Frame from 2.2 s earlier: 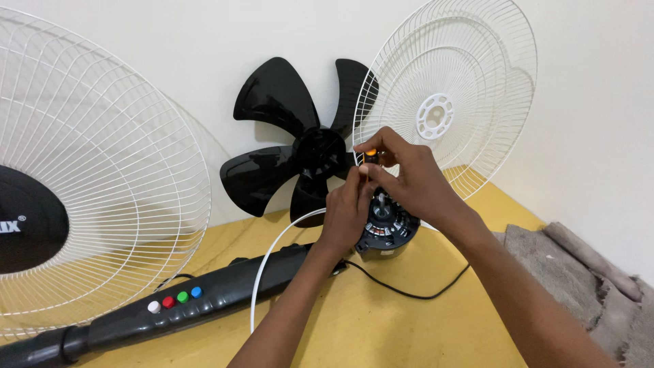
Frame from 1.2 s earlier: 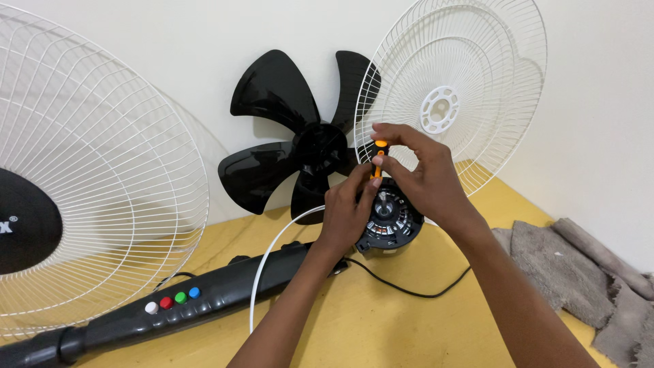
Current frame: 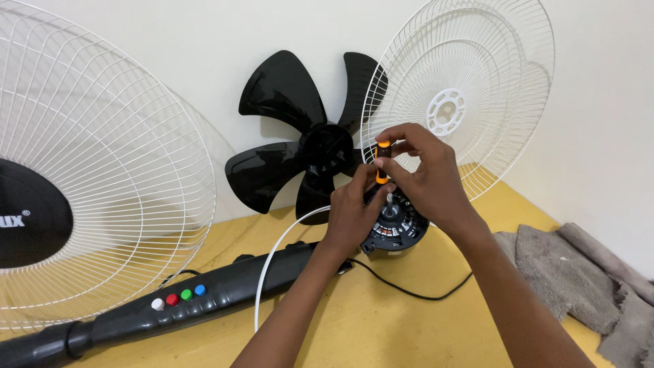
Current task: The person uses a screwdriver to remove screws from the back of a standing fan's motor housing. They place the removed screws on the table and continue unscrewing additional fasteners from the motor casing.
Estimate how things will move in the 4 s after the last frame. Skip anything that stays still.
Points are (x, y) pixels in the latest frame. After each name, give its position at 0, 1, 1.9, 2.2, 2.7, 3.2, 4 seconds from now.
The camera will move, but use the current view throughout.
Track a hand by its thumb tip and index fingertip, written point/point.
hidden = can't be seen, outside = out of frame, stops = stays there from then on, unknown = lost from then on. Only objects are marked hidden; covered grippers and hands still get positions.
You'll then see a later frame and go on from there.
orange and black screwdriver: (383, 166) (411, 166) (471, 188) hidden hidden hidden (439, 195)
left hand: (390, 185)/(378, 172) (381, 203)/(384, 192) (378, 192)/(376, 170) (373, 188)/(370, 172) (416, 320)/(413, 315) (411, 294)/(415, 293) (388, 189)/(400, 182)
right hand: (377, 162)/(379, 139) (411, 155)/(427, 137) (472, 174)/(461, 164) (406, 186)/(410, 188) (410, 182)/(406, 193) (409, 184)/(404, 194) (433, 178)/(424, 156)

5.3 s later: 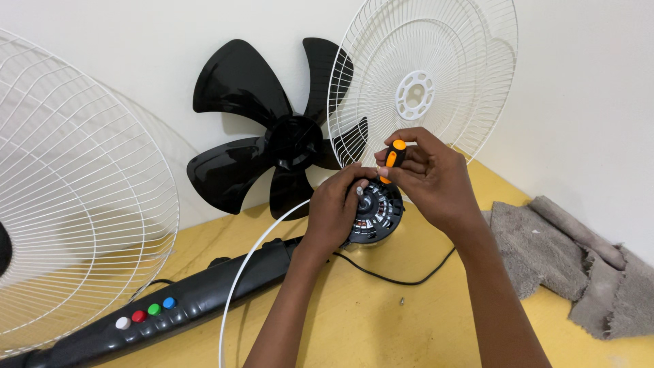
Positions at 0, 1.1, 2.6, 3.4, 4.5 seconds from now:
orange and black screwdriver: (391, 165) (384, 157) (379, 157) stops
left hand: (364, 181)/(369, 170) (361, 161)/(379, 168) (377, 177)/(375, 168) stops
right hand: (383, 170)/(389, 143) (383, 169)/(380, 125) (373, 168)/(374, 129) (371, 169)/(377, 136) (381, 164)/(368, 142)

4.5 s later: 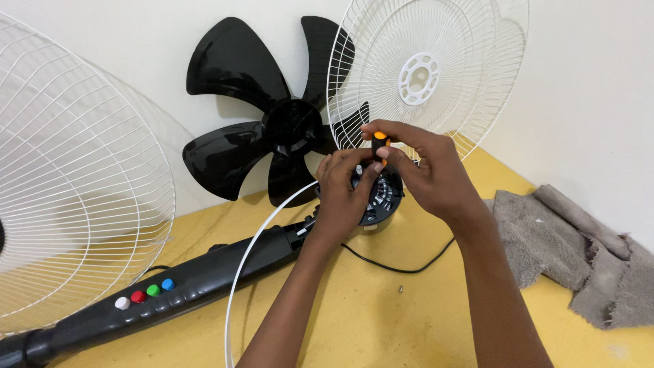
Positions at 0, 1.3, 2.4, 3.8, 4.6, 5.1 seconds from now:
right hand: (383, 152)/(370, 129) (373, 155)/(371, 113) (380, 146)/(380, 122) (369, 152)/(380, 121) (378, 146)/(375, 119) (379, 144)/(378, 116)

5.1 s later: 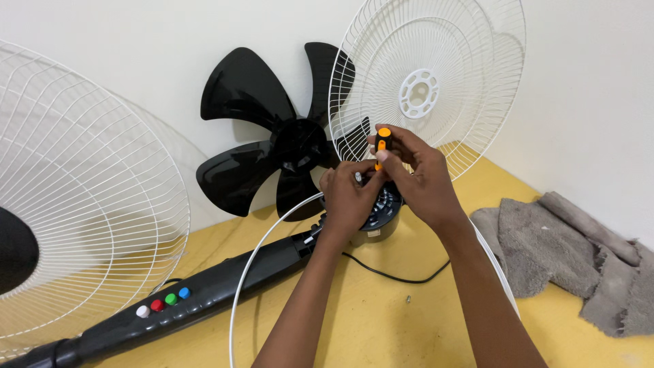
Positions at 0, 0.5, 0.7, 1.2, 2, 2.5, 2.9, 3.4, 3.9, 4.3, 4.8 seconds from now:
left hand: (386, 171)/(378, 170) (384, 171)/(383, 163) (383, 172)/(379, 165) (388, 171)/(380, 165) (388, 169)/(381, 159) (384, 171)/(380, 164) (385, 173)/(380, 164) (380, 164)/(383, 156) (379, 166)/(378, 156) (380, 168)/(379, 153) (376, 166)/(371, 155)

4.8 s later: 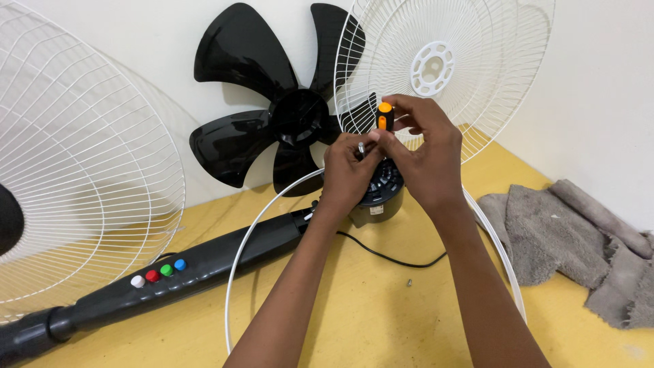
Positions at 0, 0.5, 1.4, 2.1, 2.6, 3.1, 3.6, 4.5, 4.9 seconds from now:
right hand: (378, 130)/(391, 100) (389, 133)/(389, 106) (372, 120)/(365, 102) (370, 119)/(369, 98) (381, 123)/(381, 100) (386, 119)/(383, 90) (383, 118)/(387, 84) (386, 120)/(385, 82) (379, 119)/(365, 91)

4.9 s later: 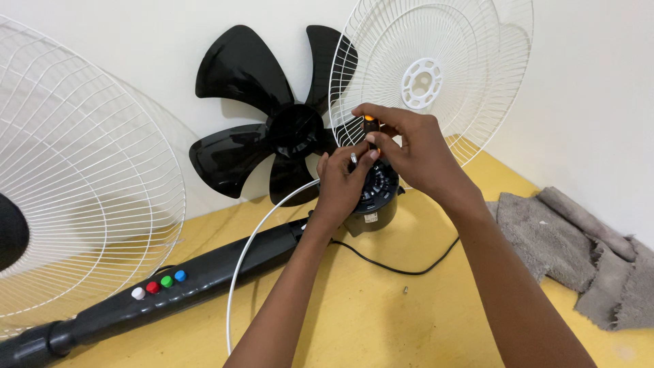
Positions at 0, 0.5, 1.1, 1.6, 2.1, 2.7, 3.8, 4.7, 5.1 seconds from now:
right hand: (372, 136)/(358, 110) (364, 139)/(361, 109) (362, 144)/(364, 105) (367, 136)/(364, 98) (360, 139)/(363, 106) (371, 137)/(361, 101) (372, 141)/(361, 110) (369, 144)/(353, 100) (361, 139)/(356, 100)

